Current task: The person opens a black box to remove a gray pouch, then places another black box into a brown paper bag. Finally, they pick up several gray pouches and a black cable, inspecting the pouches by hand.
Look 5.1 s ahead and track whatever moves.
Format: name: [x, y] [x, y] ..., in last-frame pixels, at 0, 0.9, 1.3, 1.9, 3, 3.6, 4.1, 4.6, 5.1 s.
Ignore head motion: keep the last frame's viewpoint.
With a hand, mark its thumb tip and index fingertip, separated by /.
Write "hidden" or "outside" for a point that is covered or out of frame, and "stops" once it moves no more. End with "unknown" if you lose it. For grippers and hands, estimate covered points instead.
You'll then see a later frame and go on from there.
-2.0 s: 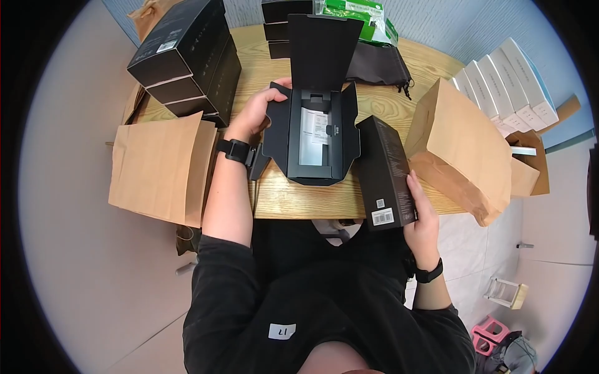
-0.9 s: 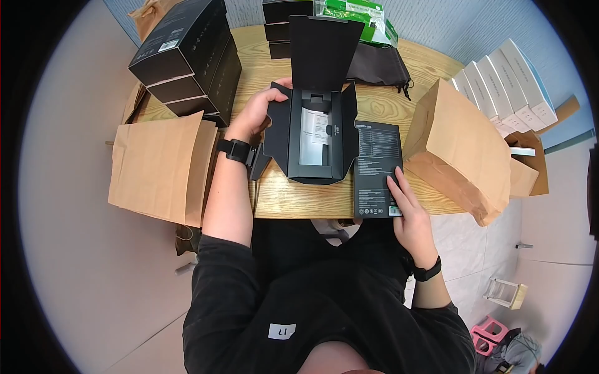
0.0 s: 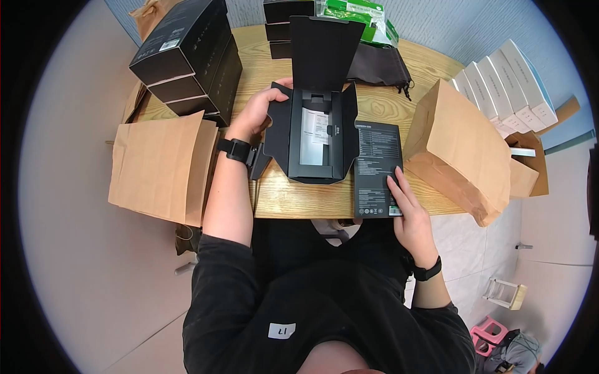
black flip-lid inner box: [315, 131] [316, 131] [316, 131] [316, 135] [333, 141] stops
black printed box sleeve: [378, 169] [378, 169] [378, 169] [378, 166] [387, 157] stops
left hand: [283, 96]/[298, 82] [283, 95]/[298, 82] [283, 95]/[297, 82] [284, 100]/[297, 80] [301, 81]/[315, 87] [327, 108]/[329, 103] [334, 107]/[327, 83] [305, 110]/[315, 80] [297, 104]/[314, 79]
right hand: [403, 209]/[391, 179] [402, 209]/[391, 179] [403, 209]/[391, 179] [404, 208]/[392, 175] [375, 204]/[387, 163] [347, 192]/[349, 171] [346, 187]/[352, 161] [377, 172]/[376, 152] [344, 198]/[340, 180]

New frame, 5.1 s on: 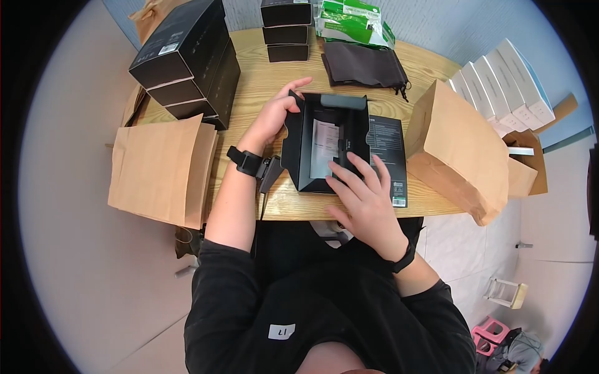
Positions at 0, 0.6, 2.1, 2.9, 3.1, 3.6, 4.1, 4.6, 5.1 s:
black flip-lid inner box: [328, 145] [328, 150] [325, 158] [322, 154] [316, 159] [320, 160] [324, 161] [285, 154] [282, 208]
black printed box sleeve: [387, 157] [387, 157] [387, 157] [387, 157] [387, 157] [387, 157] [425, 190] [393, 164] [386, 147]
left hand: [295, 106]/[311, 82] [297, 100]/[312, 83] [321, 118]/[332, 105] [308, 129]/[319, 101] [286, 132]/[292, 103] [314, 214]/[318, 188] [318, 217]/[301, 171] [262, 186]/[261, 164] [219, 218]/[274, 214]
right hand: [342, 199]/[338, 181] [342, 198]/[340, 194] [330, 206]/[328, 185] [337, 204]/[338, 172] [336, 208]/[337, 179] [337, 210]/[335, 186] [390, 226]/[403, 196] [360, 206]/[380, 167] [353, 182]/[378, 151]

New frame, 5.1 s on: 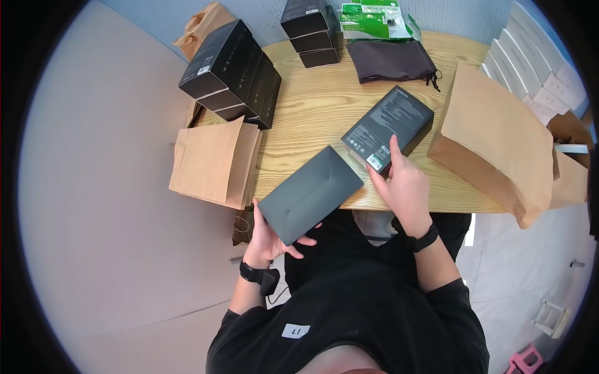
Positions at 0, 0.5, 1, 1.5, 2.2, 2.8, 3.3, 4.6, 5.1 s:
black flip-lid inner box: [310, 194] [318, 185] [306, 182] [298, 181] [283, 178] hidden hidden hidden hidden
black printed box sleeve: [388, 130] [384, 130] [366, 133] [363, 133] [357, 133] [325, 166] [335, 150] [308, 100] [318, 100]
left hand: [252, 198]/[303, 200] [284, 207]/[305, 206] [273, 204]/[295, 202] [264, 204]/[286, 201] [256, 204]/[276, 200] [294, 206]/[303, 193] [307, 188]/[324, 178] [212, 134]/[177, 115] [243, 124]/[237, 109]
right hand: [373, 170]/[396, 139] [374, 178]/[392, 141] [377, 119]/[398, 92] [378, 132]/[393, 94] [394, 107]/[389, 93] [354, 143]/[357, 115] [355, 131]/[375, 99] [307, 97]/[314, 92] [323, 95]/[328, 93]

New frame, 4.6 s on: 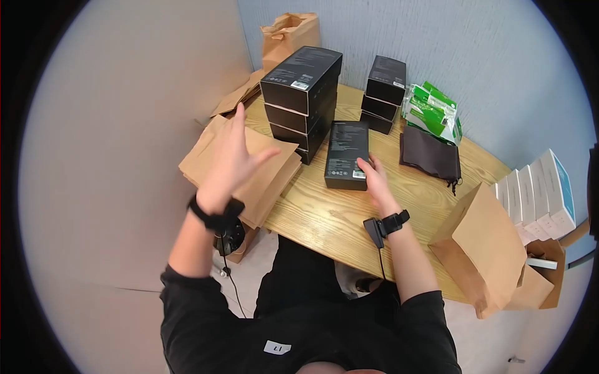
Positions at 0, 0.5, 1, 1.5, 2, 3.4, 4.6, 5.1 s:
black printed box sleeve: [348, 154] [359, 159] [360, 161] [358, 161] [359, 161] [365, 157] [405, 67] [393, 63]
black product box: [302, 78] [302, 78] [327, 62] [343, 57] [343, 57] [364, 53] [362, 52] [354, 51]
stack of black boxes: [302, 131] [303, 130] [323, 112] [343, 89] stops
pile of flat brown paper bags: [251, 174] [251, 174] [264, 166] [288, 154] stops
left hand: [275, 151]/[249, 109] [289, 149]/[288, 130] [311, 128]/[303, 117] [290, 112]/[285, 106] [123, 35]/[132, 41] [354, 63]/[330, 31] [351, 46]/[339, 58] [341, 44]/[333, 61]
right hand: [360, 158]/[362, 154] [375, 164]/[374, 161] [376, 167]/[376, 162] [375, 167]/[375, 162] [377, 165]/[375, 161] [383, 164]/[379, 161] [423, 66]/[421, 70] [411, 61]/[407, 67]

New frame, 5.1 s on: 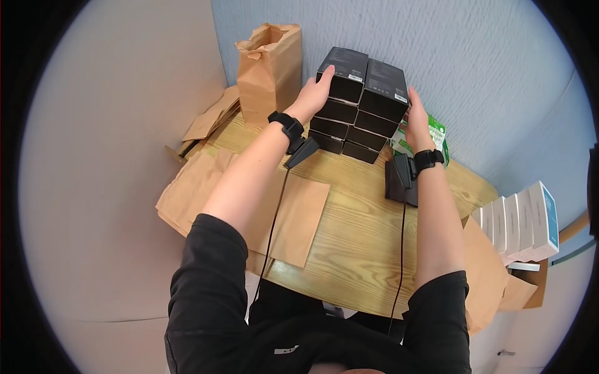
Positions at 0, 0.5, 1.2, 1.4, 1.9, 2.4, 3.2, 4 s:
brown paper bag: [483, 271] [483, 271] [483, 271] [483, 271] [483, 271] [483, 271] [483, 271] [466, 303]
left hand: [330, 68]/[318, 84] [313, 68]/[316, 90] [317, 83]/[315, 97] [316, 83]/[312, 96] [317, 83]/[314, 95] [318, 83]/[314, 94] [390, 163]/[404, 161] [466, 261]/[447, 266]
right hand: [407, 90]/[400, 93] [412, 127]/[401, 126] [368, 159]/[378, 161] [367, 156]/[375, 157] [367, 149]/[375, 150] [364, 152]/[385, 143] [462, 310]/[464, 303] [452, 300]/[447, 290]

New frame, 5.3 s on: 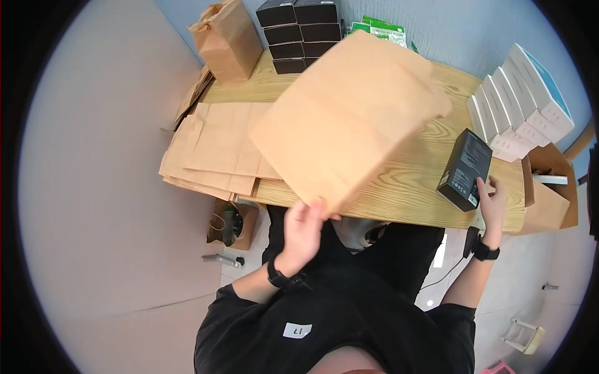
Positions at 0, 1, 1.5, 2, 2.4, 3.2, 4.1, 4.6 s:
brown paper bag: [348, 120] [394, 156] [385, 164] [390, 161] [387, 167] [381, 167] [281, 128] [243, 123]
left hand: [319, 203]/[328, 196] [340, 214]/[338, 198] [326, 199]/[316, 183] [335, 215]/[344, 207] [332, 224]/[339, 218] [342, 218]/[358, 209] [257, 156]/[264, 147] [199, 172]/[214, 184]
right hand: [480, 180]/[488, 177] [421, 222]/[434, 201] [417, 221]/[417, 205] [413, 224]/[402, 210] [411, 227]/[399, 215] [404, 222]/[395, 202] [372, 205]/[379, 175] [270, 142]/[281, 129]

